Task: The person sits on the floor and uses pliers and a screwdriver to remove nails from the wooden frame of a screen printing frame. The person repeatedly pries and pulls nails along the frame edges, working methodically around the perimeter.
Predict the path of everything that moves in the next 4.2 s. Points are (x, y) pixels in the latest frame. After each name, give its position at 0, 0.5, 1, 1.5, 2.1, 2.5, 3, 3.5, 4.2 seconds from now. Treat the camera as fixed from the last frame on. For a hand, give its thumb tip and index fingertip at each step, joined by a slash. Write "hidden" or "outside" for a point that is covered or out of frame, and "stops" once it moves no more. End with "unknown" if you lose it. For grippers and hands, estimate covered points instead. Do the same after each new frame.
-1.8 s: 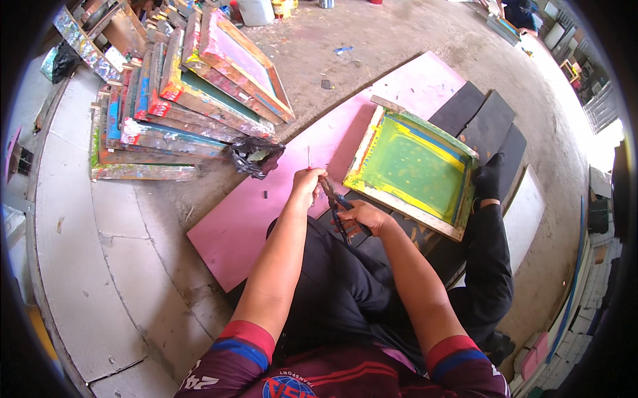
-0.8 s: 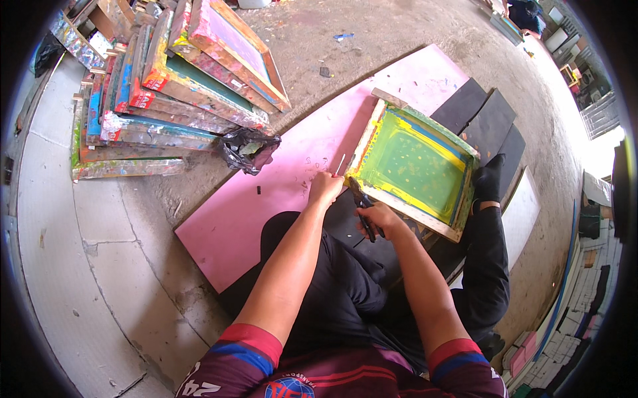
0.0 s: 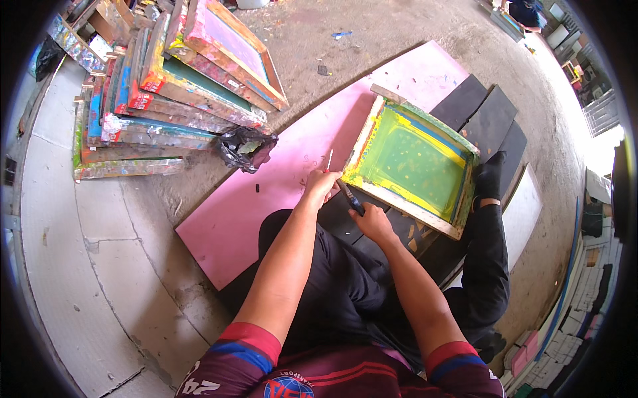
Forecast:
small red-handled screwdriver: (327, 171) (313, 165) (317, 166) (325, 168) (324, 172) (315, 168) (312, 168) (308, 165) (345, 192)
left hand: (341, 173)/(335, 184) (327, 167)/(325, 175) (322, 168)/(319, 174) (328, 172)/(330, 180) (335, 173)/(333, 180) (329, 170)/(328, 172) (322, 171)/(321, 175) (318, 166)/(315, 170) (344, 188)/(353, 202)
right hand: (351, 211)/(362, 212) (356, 208)/(359, 215) (357, 200)/(362, 210) (356, 204)/(364, 209) (347, 213)/(354, 214) (352, 200)/(343, 208) (344, 205)/(346, 217) (347, 217)/(346, 217) (364, 219)/(358, 215)

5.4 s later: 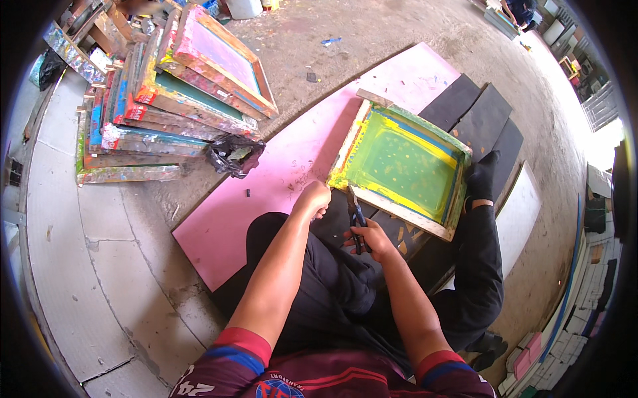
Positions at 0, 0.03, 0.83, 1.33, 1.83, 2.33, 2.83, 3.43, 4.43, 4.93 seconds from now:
pliers with dark blue handles: (357, 215) (356, 216) (342, 206) (343, 204) (347, 204) stops
left hand: (329, 189)/(329, 201) (328, 191)/(327, 202) (321, 188)/(315, 204) (326, 188)/(324, 193) (328, 192)/(325, 192) (330, 186)/(325, 195) (328, 189)/(326, 196) (331, 186)/(326, 198) (323, 175)/(324, 194) (326, 174)/(326, 192)
right hand: (353, 227)/(351, 224) (353, 228)/(351, 225) (336, 214)/(339, 214) (336, 209)/(339, 212) (343, 210)/(345, 211) (344, 214)/(355, 202) (350, 217)/(357, 203) (343, 212)/(348, 213) (339, 204)/(344, 214) (344, 209)/(351, 219)

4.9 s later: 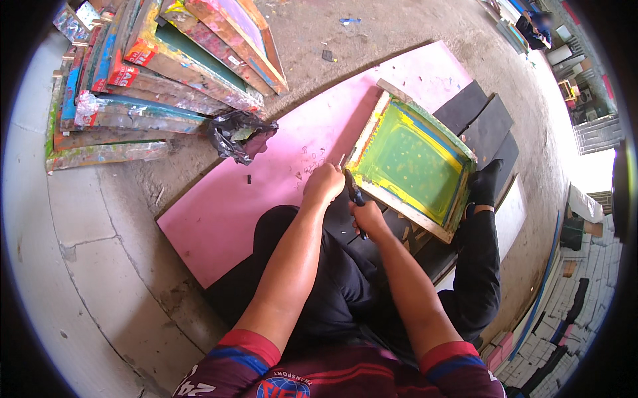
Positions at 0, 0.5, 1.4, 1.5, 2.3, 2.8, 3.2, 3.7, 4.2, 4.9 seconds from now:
wooden screen printing frame with green mesh: (412, 161) (412, 161) (412, 161) (412, 161) (412, 161) (412, 161) (416, 162) (414, 163) (417, 177) (424, 204)
pliers with dark blue handles: (357, 198) (349, 201) (350, 193) (350, 193) (349, 184) (344, 198) (375, 203) (393, 201) (397, 208) (395, 225)
small red-handled screwdriver: (338, 166) (328, 165) (312, 158) (317, 160) (320, 162) (316, 158) (339, 162) (339, 172) (347, 187) (345, 192)
left hand: (337, 166)/(335, 186) (339, 168)/(336, 176) (323, 161)/(317, 168) (326, 163)/(320, 170) (332, 163)/(328, 174) (331, 160)/(327, 166) (346, 167)/(336, 164) (347, 182)/(337, 178) (357, 204)/(345, 204) (355, 205)/(344, 198)
right hand: (350, 204)/(355, 214) (342, 212)/(349, 217) (347, 191)/(338, 197) (344, 193)/(341, 202) (345, 192)/(353, 194) (340, 208)/(344, 208) (367, 214)/(379, 207) (386, 210)/(399, 204) (393, 215)/(401, 213) (387, 234)/(394, 230)

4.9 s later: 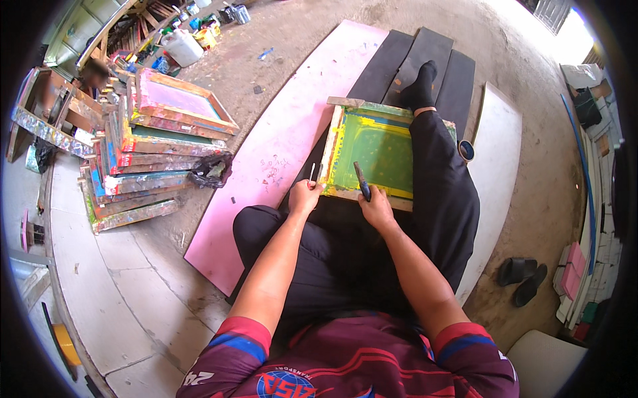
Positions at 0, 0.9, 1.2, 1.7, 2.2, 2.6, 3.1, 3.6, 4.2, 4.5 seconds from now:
pliers with dark blue handles: (364, 186) (330, 206) (336, 205) (335, 202) (328, 201) (323, 204) (326, 200) (330, 200) (324, 198) (323, 203)
small red-handled screwdriver: (310, 180) (307, 181) (307, 182) (310, 184) (298, 185) (292, 182) (272, 179) (304, 178) (293, 178) (293, 179)
left hand: (322, 186)/(314, 186) (317, 184)/(313, 189) (317, 185)/(313, 189) (317, 187)/(313, 191) (310, 184)/(310, 189) (306, 181)/(309, 187) (286, 177)/(283, 185) (312, 178)/(309, 188) (303, 174)/(308, 183) (307, 180)/(309, 185)
right hand: (358, 197)/(368, 192) (332, 202)/(322, 210) (331, 208)/(330, 217) (330, 211)/(336, 220) (335, 211)/(341, 211) (323, 217)/(330, 215) (330, 194)/(317, 201) (322, 212)/(326, 216) (327, 210)/(335, 210) (325, 213)/(334, 211)

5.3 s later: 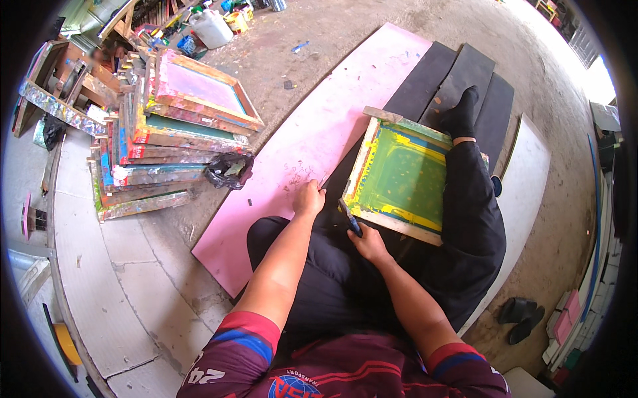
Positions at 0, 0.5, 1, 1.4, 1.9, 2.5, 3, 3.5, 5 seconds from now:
wooden screen printing frame with green mesh: (410, 177) (410, 177) (410, 177) (424, 181) (418, 182) (407, 168) (399, 145) (397, 141) (390, 129)
pliers with dark blue handles: (353, 222) (353, 222) (370, 211) (415, 215) (449, 237) (440, 221) (429, 191) (430, 183) (445, 207)
small red-handled screwdriver: (320, 189) (320, 188) (320, 177) (342, 174) (346, 171) (343, 175) (340, 178) hidden hidden
left hand: (323, 190)/(317, 189) (322, 189)/(317, 189) (326, 175)/(320, 181) (346, 178)/(340, 183) (359, 183)/(344, 176) (345, 182)/(337, 179) (347, 187)/(340, 185) (357, 192)/(360, 171) (385, 189)/(379, 176)
right hand: (349, 232)/(356, 229) (348, 232)/(354, 231) (360, 227)/(373, 215) (397, 228)/(408, 221) (433, 232)/(449, 241) (426, 221)/(444, 223) (416, 192)/(430, 192) (418, 182)/(432, 181) (446, 196)/(443, 197)

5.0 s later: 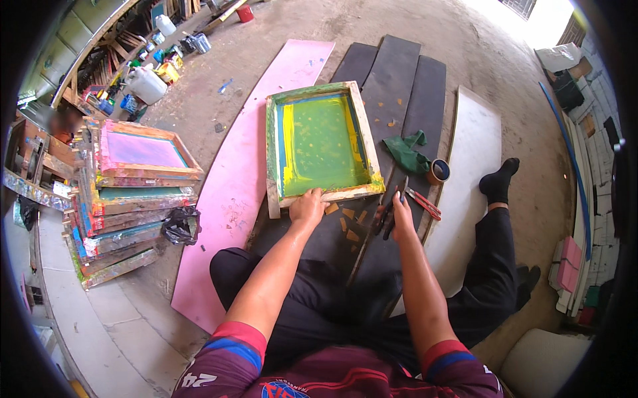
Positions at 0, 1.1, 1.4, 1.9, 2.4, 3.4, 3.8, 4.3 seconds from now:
pliers with dark blue handles: (395, 205) (361, 232) (363, 229) (362, 224) (364, 219) (366, 222) (365, 230) (343, 243)
left hand: (328, 204)/(320, 192) (322, 231)/(316, 226) (322, 232)/(316, 227) (329, 229)/(323, 223) (330, 228)/(325, 222) (331, 229)/(325, 223) (327, 226)/(321, 222) (320, 220)/(319, 221)
right hand: (392, 194)/(391, 195) (350, 243)/(353, 235) (349, 240)/(353, 237) (353, 233)/(354, 233) (354, 224)/(358, 226) (362, 235)/(360, 231) (357, 238)/(355, 236) (339, 252)/(338, 251)

